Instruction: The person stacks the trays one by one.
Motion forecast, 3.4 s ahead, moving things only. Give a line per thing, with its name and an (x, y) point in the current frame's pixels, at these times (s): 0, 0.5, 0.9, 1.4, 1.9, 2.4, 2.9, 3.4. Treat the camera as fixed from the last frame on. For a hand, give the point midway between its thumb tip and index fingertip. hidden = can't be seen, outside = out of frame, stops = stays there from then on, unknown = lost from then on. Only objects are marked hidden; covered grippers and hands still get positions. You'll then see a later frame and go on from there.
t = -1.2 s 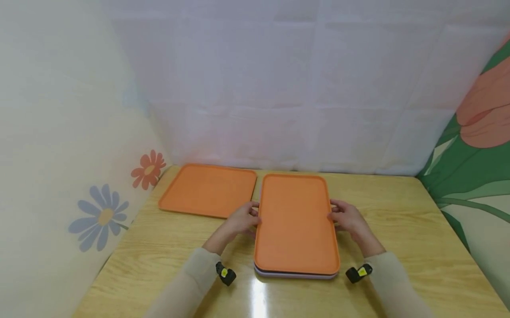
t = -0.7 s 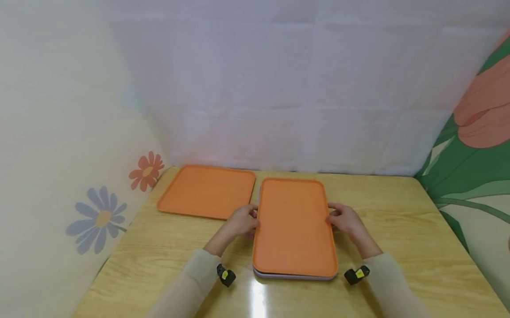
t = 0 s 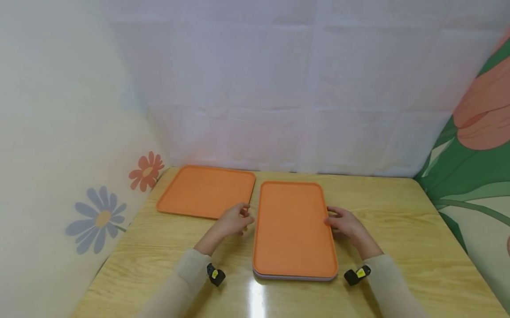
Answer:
left hand: (236, 211) (205, 196) (182, 190) (166, 186) (160, 187) (155, 195) (150, 206) unknown

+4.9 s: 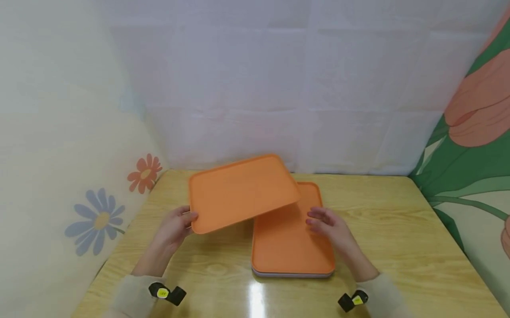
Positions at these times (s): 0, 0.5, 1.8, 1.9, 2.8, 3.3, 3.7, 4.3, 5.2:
orange rectangular tray: (242, 193) (263, 190) (282, 199) (281, 201) (281, 223) (286, 220) (288, 220) (290, 221) (292, 222)
left hand: (184, 208) (205, 210) (226, 212) (218, 205) (231, 197) (233, 200) (236, 201) (238, 204) (240, 205)
right hand: (295, 213) (283, 214) (298, 206) (300, 205) (302, 209) (303, 203) (304, 202) (304, 203) (305, 206)

